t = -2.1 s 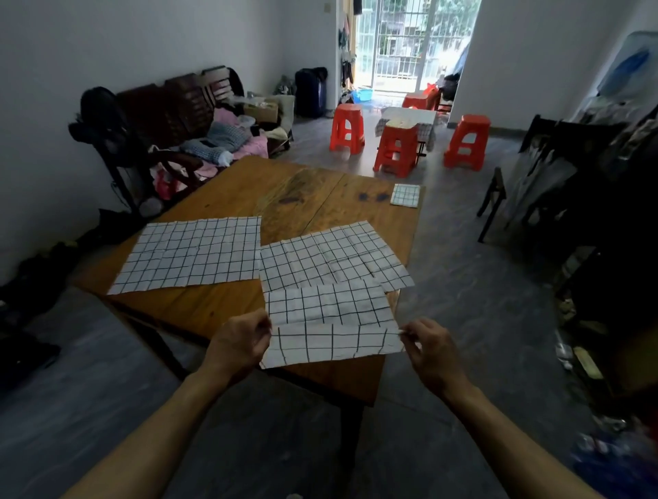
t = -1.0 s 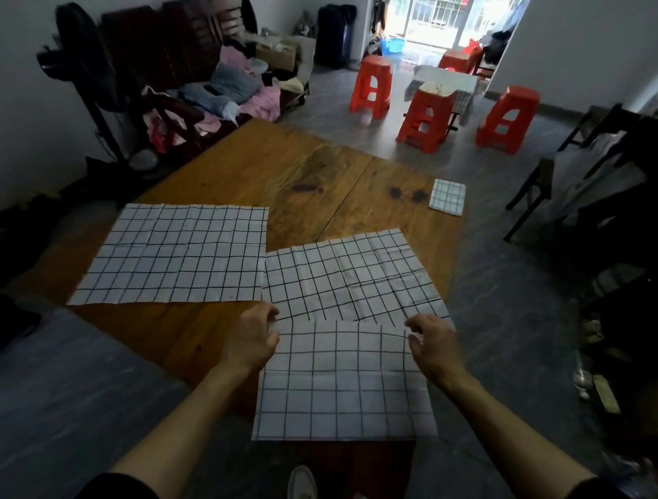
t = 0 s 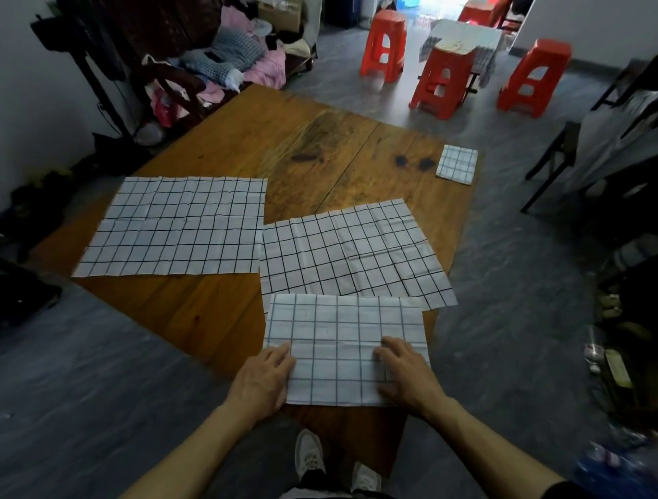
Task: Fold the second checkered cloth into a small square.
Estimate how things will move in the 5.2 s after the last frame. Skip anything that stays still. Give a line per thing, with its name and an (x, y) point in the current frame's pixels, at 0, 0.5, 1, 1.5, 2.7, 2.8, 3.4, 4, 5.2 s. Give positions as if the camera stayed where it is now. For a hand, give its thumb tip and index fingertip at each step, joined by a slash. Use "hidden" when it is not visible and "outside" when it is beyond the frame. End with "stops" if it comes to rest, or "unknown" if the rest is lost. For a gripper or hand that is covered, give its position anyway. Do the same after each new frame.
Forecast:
white checkered cloth: (344, 348) (345, 348) (344, 348) (344, 350) (320, 318) (313, 313) (335, 326) (336, 373) (316, 301)
left hand: (287, 394)/(294, 362) (339, 399)/(337, 369) (297, 409)/(299, 375) (265, 420)/(281, 386) (277, 319)/(276, 296) (262, 309)/(260, 299) (269, 305)/(264, 296) (269, 304)/(262, 297) (288, 239)/(285, 237)
right hand: (376, 385)/(373, 350) (349, 400)/(353, 373) (394, 405)/(393, 373) (412, 390)/(394, 361) (331, 307)/(332, 310) (333, 299)/(333, 300) (392, 311)/(398, 313) (419, 321)/(415, 313) (369, 267)/(371, 264)

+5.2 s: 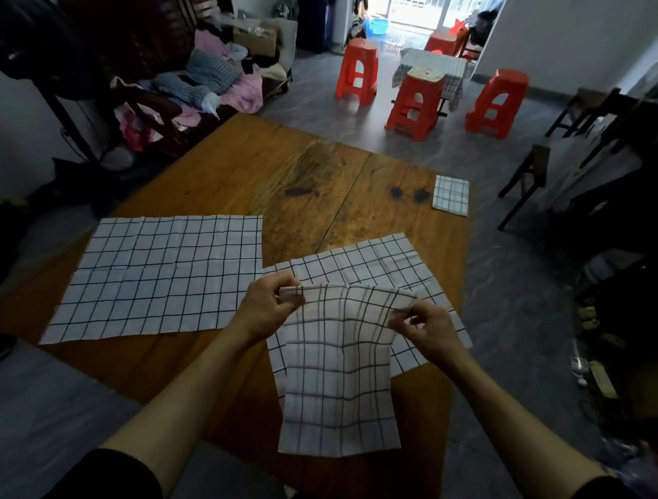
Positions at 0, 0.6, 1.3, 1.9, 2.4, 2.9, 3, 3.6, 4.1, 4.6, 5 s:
white checkered cloth: (339, 365) (324, 365) (325, 360) (324, 382) (329, 404) (326, 400) stops
left hand: (305, 297)/(302, 296) (289, 296)/(286, 295) (278, 301)/(276, 299) (285, 338)/(283, 336) (282, 424)/(286, 408) (299, 401)/(295, 366) (304, 393)/(300, 353) (315, 391)/(307, 349) (290, 394)/(276, 355) (297, 378)/(294, 360) (287, 373)/(284, 345)
right hand: (390, 321)/(393, 318) (360, 348)/(365, 330) (370, 338)/(374, 337) (370, 309)/(369, 303) (372, 401)/(375, 396) (355, 376)/(350, 353) (344, 377)/(338, 351) (335, 381)/(329, 346) (354, 373)/(349, 347) (332, 366)/(326, 352) (345, 357)/(335, 331)

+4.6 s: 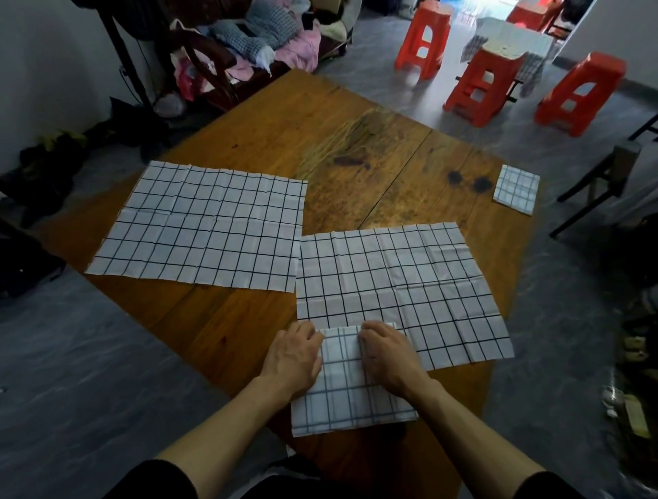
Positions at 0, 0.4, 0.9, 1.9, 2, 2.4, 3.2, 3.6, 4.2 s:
white checkered cloth: (350, 379) (349, 377) (352, 378) (368, 316) (379, 316) (390, 324) (370, 352) (360, 350) (372, 330)
left hand: (324, 353)/(324, 335) (314, 346)/(315, 318) (315, 345)/(320, 330) (346, 300)/(342, 297) (350, 294)/(349, 286) (347, 305)/(352, 292) (339, 341)/(332, 314) (335, 321)/(334, 319) (346, 305)/(339, 302)
right hand: (362, 349)/(357, 333) (376, 342)/(369, 313) (373, 332)/(374, 331) (411, 317)/(421, 329) (418, 307)/(424, 317) (431, 305)/(435, 311) (398, 319)/(397, 319) (395, 342)/(397, 332) (399, 337)/(398, 332)

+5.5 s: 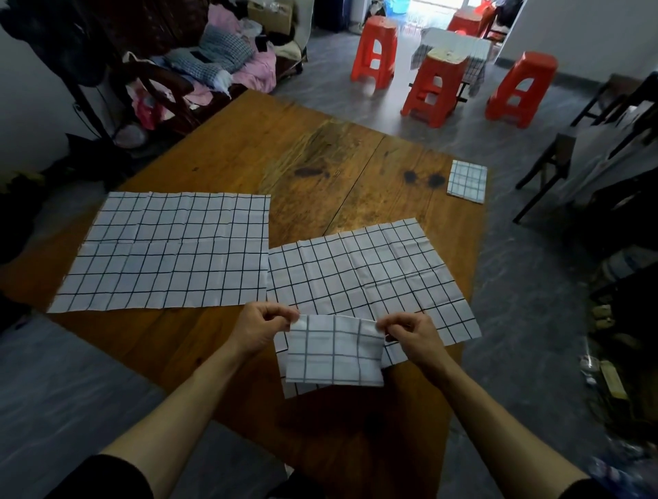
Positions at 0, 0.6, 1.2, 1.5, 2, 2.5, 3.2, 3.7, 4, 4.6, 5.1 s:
white checkered cloth: (335, 350) (324, 352) (319, 353) (321, 354) (319, 354) (323, 356) (397, 332) outside outside outside outside
left hand: (287, 322)/(296, 319) (293, 323)/(289, 299) (306, 358)/(307, 324) (295, 361)/(283, 328) (293, 362)/(286, 334) (294, 348)/(297, 319) (375, 315)/(374, 313) outside outside outside outside
right hand: (388, 327)/(378, 327) (369, 324)/(372, 308) (323, 365)/(332, 325) (343, 359)/(355, 324) (342, 358)/(345, 325) (347, 342)/(345, 322) (431, 328)/(434, 331) outside outside outside outside

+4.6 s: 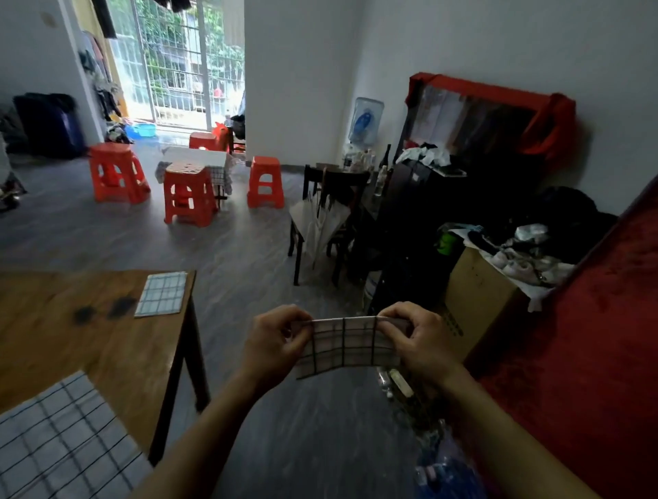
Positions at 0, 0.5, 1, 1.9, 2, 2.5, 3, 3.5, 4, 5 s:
white checkered cloth: (347, 344) (339, 269) (341, 215) (251, 183) (244, 182) (205, 166) (149, 170) (82, 202) (79, 225) (92, 302)
left hand: (311, 325)/(313, 327) (319, 251)/(321, 251) (326, 198)/(328, 196) (238, 168)/(239, 166) (231, 168)/(232, 165) (196, 152)/(197, 149) (143, 152)/(143, 151) (90, 193)/(92, 193) (82, 208)/(84, 209) (99, 287)/(99, 297)
right hand: (380, 322)/(379, 323) (364, 244)/(365, 244) (361, 192)/(362, 193) (266, 165)/(268, 162) (257, 164)/(259, 161) (216, 150)/(217, 148) (151, 157)/(151, 156) (80, 179)/(84, 177) (58, 200)/(63, 198) (47, 280)/(38, 287)

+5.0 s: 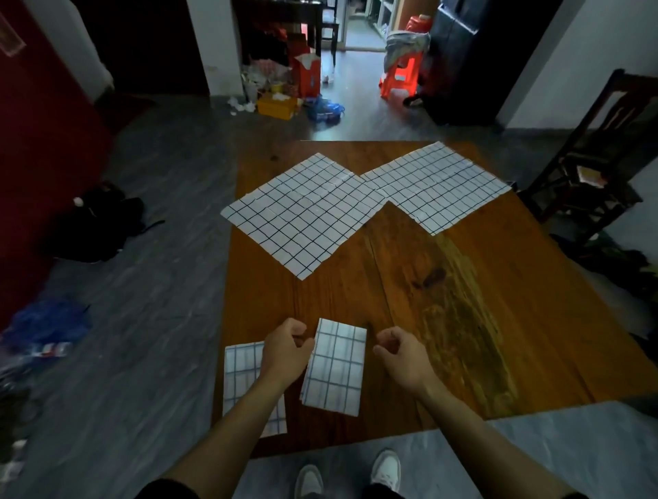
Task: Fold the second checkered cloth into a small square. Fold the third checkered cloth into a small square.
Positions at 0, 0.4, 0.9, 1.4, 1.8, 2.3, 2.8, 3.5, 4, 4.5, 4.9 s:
left hand: (312, 338)/(306, 326) (322, 332)/(317, 322) (364, 372)/(329, 325) (210, 490)/(177, 451) outside outside outside (102, 157)/(109, 147) (212, 173)/(225, 167) (244, 198)/(260, 193) (221, 205)/(250, 197)
right hand: (376, 346)/(377, 335) (385, 347)/(385, 330) (413, 364)/(411, 332) (304, 436)/(298, 393) (96, 498)/(101, 445) (35, 415)/(53, 371) (88, 270)/(100, 246) (156, 177)/(173, 168) (249, 205)/(265, 200) (253, 228)/(272, 217) (238, 218)/(263, 211)

